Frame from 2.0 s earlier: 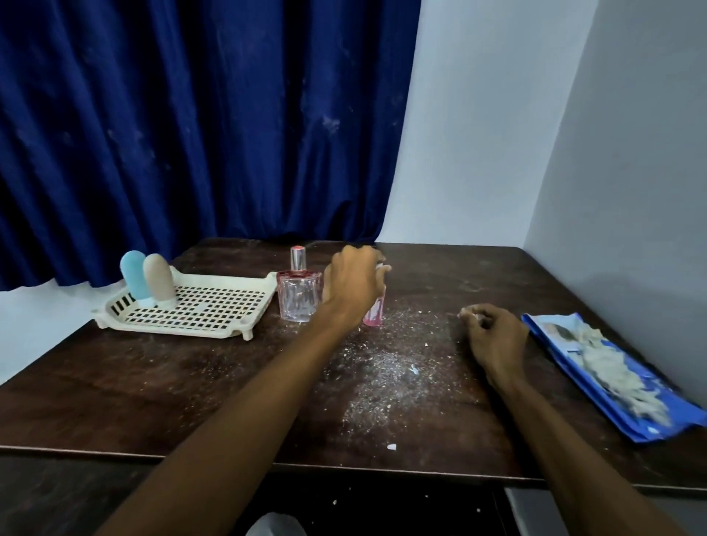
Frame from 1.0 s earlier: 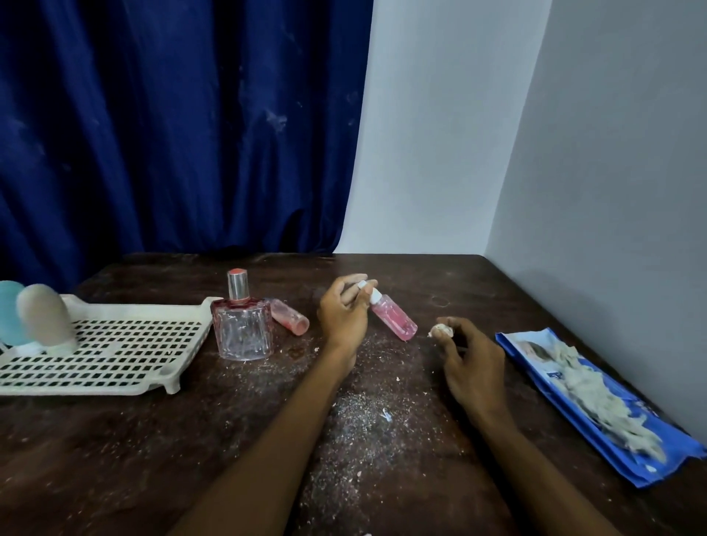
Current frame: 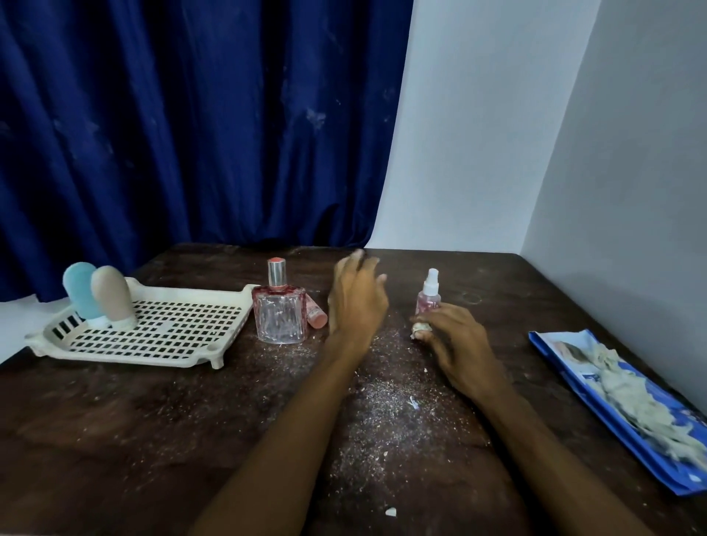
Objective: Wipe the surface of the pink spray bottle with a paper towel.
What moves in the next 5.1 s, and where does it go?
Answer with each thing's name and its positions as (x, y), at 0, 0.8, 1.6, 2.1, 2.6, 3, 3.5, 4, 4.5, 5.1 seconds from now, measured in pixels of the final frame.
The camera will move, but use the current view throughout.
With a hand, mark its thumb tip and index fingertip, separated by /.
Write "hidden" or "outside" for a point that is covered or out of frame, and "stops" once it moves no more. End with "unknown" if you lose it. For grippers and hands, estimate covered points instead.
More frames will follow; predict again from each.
pink spray bottle with white nozzle: (429, 298) (429, 297) (430, 299) (429, 300) (430, 311) (431, 307) (429, 309) (432, 302) (435, 306) (433, 313)
slim pale pink bottle with silver top: (314, 311) (319, 315) (352, 299) (348, 298) (347, 307) stops
small wad of white paper towel: (421, 329) (421, 327) (422, 329) (422, 330) (463, 310) (473, 306) (442, 294) (445, 299) (440, 295) (444, 307)
left hand: (384, 271)/(373, 250) (350, 310)/(347, 295) (360, 313)/(347, 288) (367, 310)/(334, 270) (441, 280)/(435, 258) (430, 279)/(428, 270) (413, 284)/(420, 277) (429, 281)/(429, 274) (429, 285)/(432, 277) (427, 284)/(422, 274)
right hand: (423, 332)/(418, 318) (419, 329)/(417, 316) (422, 335)/(420, 320) (423, 335)/(420, 321) (465, 309)/(463, 302) (474, 305)/(477, 290) (439, 298)/(441, 281) (448, 300)/(444, 290) (447, 298)/(444, 288) (443, 307)/(441, 296)

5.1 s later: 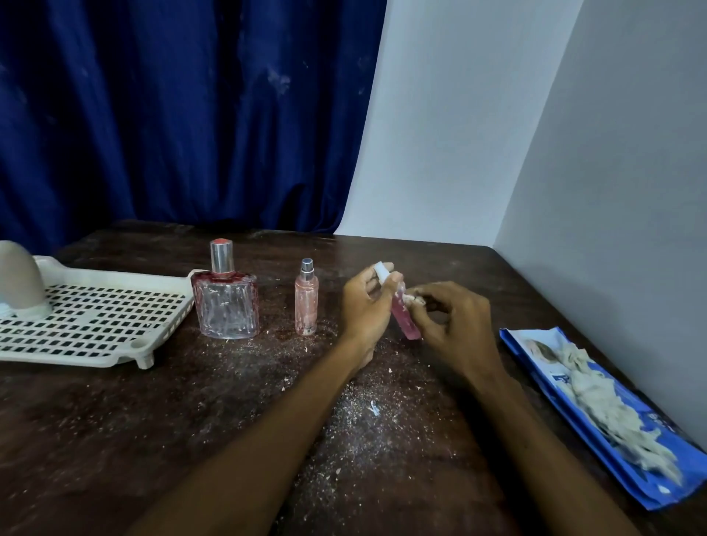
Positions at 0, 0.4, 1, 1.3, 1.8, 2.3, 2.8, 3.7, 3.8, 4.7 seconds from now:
small wad of white paper towel: (413, 300) (414, 293) (409, 292) (415, 297) (418, 292) (410, 288) (398, 295) (399, 292) (398, 308) (398, 302)
left hand: (395, 274)/(392, 263) (399, 276)/(406, 269) (396, 275)/(398, 264) (398, 276)/(403, 268) (402, 278)/(411, 266) (394, 274)/(405, 265) (388, 277)/(393, 269) (386, 279)/(400, 269) (381, 278)/(394, 268) (393, 274)/(403, 271)
right hand: (412, 300)/(410, 287) (419, 296)/(415, 283) (413, 296)/(411, 282) (421, 301)/(416, 289) (428, 297)/(421, 281) (416, 291)/(412, 274) (403, 303)/(397, 285) (405, 303)/(398, 285) (408, 314)/(395, 298) (402, 306)/(399, 290)

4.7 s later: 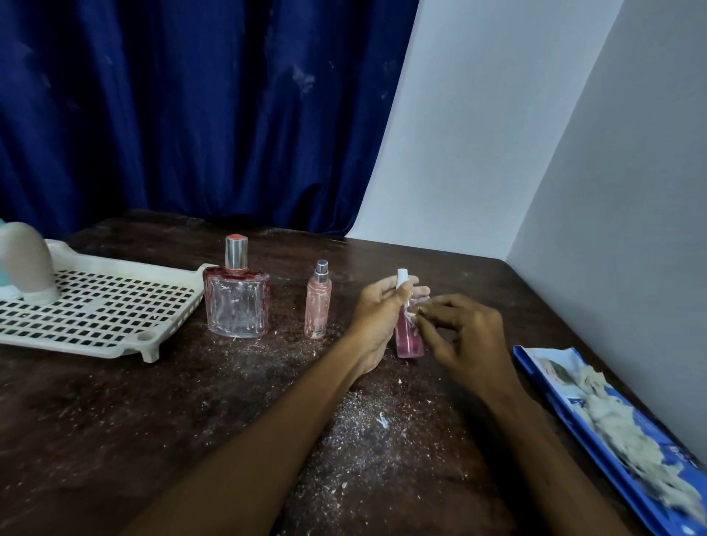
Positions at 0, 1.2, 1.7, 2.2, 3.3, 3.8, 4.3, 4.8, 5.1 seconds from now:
small wad of white paper towel: (412, 314) (422, 304) (426, 306) (406, 320) (407, 316) (420, 334) (415, 335) (414, 327) (414, 339)
left hand: (408, 284)/(417, 281) (412, 290)/(427, 280) (409, 289)/(423, 280) (397, 286)/(409, 283) (394, 289)/(410, 283) (400, 284)/(404, 273) (391, 288)/(396, 278) (391, 286)/(402, 281) (388, 285)/(403, 282)
right hand: (416, 319)/(414, 302) (436, 310)/(424, 293) (436, 309)/(428, 295) (414, 326)/(405, 310) (413, 319)/(405, 307) (413, 342)/(407, 326) (406, 344)/(403, 330) (412, 334)/(408, 318) (409, 343)/(403, 330)

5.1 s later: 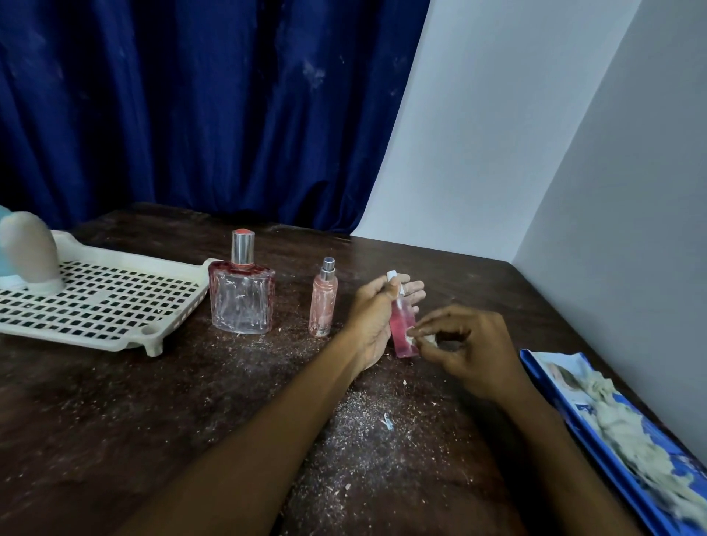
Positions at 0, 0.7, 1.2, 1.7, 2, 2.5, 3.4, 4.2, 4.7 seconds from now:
small wad of white paper towel: (421, 339) (416, 338) (413, 311) (416, 343) (419, 317) (425, 350) (417, 309) (419, 313) (418, 340)
left hand: (396, 284)/(411, 281) (395, 285)/(412, 283) (408, 283)/(426, 284) (393, 282)/(415, 283) (405, 285)/(427, 286) (395, 289)/(420, 290) (413, 283)/(427, 292) (393, 280)/(410, 279) (387, 280)/(405, 280)
right hand: (416, 343)/(410, 330) (415, 344)/(409, 330) (420, 320)/(416, 303) (409, 348)/(405, 335) (418, 323)/(416, 310) (416, 357)/(415, 348) (427, 315)/(420, 295) (420, 313)/(421, 293) (418, 344)/(415, 330)

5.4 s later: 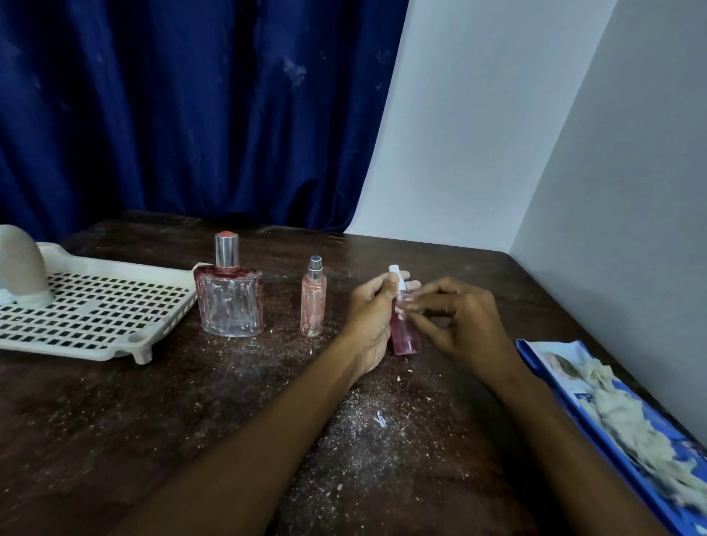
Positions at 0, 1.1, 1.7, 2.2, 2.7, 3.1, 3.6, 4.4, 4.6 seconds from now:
pink spray bottle with white nozzle: (401, 314) (411, 316) (403, 313) (398, 315) (398, 305) (392, 299) (391, 300) (394, 304) (403, 304)
small wad of white paper towel: (403, 311) (413, 293) (418, 313) (421, 342) (429, 321) (423, 328) (420, 326) (428, 321) (426, 306)
left hand: (393, 279)/(410, 279) (407, 289)/(415, 278) (394, 286)/(409, 283) (388, 284)/(401, 282) (380, 282)/(392, 281) (373, 279)/(384, 279) (374, 283)/(381, 282) (383, 275)/(396, 262) (390, 273)/(407, 261)
right hand: (407, 319)/(404, 304) (419, 298)/(419, 282) (415, 319)/(414, 307) (417, 350)/(419, 341) (417, 328)/(428, 319) (420, 335)/(429, 332) (414, 335)/(424, 328) (420, 324)/(421, 319) (421, 307)/(420, 300)

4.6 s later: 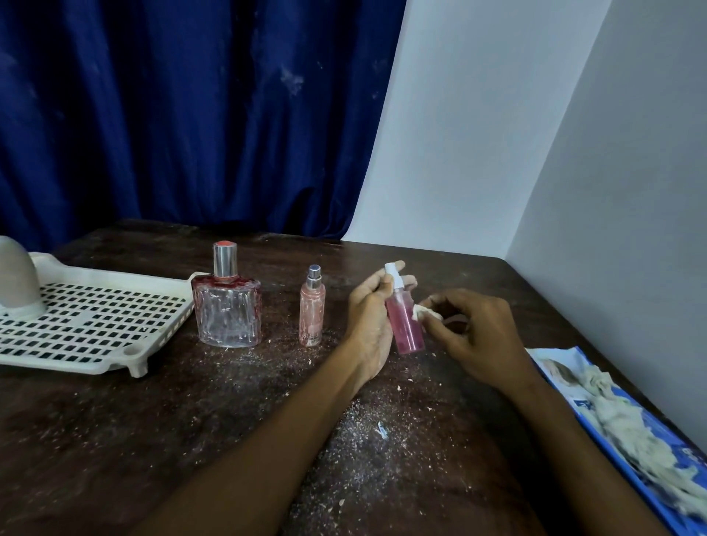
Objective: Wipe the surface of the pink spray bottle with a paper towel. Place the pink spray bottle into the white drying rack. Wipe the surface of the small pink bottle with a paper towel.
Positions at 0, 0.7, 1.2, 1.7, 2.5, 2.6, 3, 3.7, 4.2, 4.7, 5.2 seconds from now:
pink spray bottle with white nozzle: (402, 312) (394, 303) (403, 302) (407, 303) (174, 171) (115, 197) (56, 273) (47, 283) stops
slim pale pink bottle with silver top: (312, 307) (312, 307) (312, 307) (312, 307) (312, 307) (312, 307) (312, 307) (312, 307) (312, 307) (341, 300) (370, 292)
small wad of white paper towel: (425, 314) (422, 339) (442, 314) (448, 321) (444, 326) (440, 326) (436, 326) (434, 325) (433, 326) (435, 322) (436, 314)
left hand: (389, 281)/(406, 268) (384, 275)/(396, 258) (406, 283)/(404, 263) (422, 315)/(409, 285) (188, 183)/(158, 153) (126, 204)/(97, 183) (63, 278)/(35, 267) (48, 298)/outside (329, 253)/(325, 219) (343, 255)/(347, 261) (364, 259)/(354, 249)
right hand: (421, 315)/(420, 308) (413, 345)/(421, 339) (445, 309)/(445, 309) (449, 314)/(453, 316) (446, 323)/(448, 326) (442, 322)/(445, 325) (438, 317)/(439, 326) (437, 317)/(437, 324) (437, 324)/(438, 325) (434, 317)/(436, 305) (423, 326)/(431, 303)

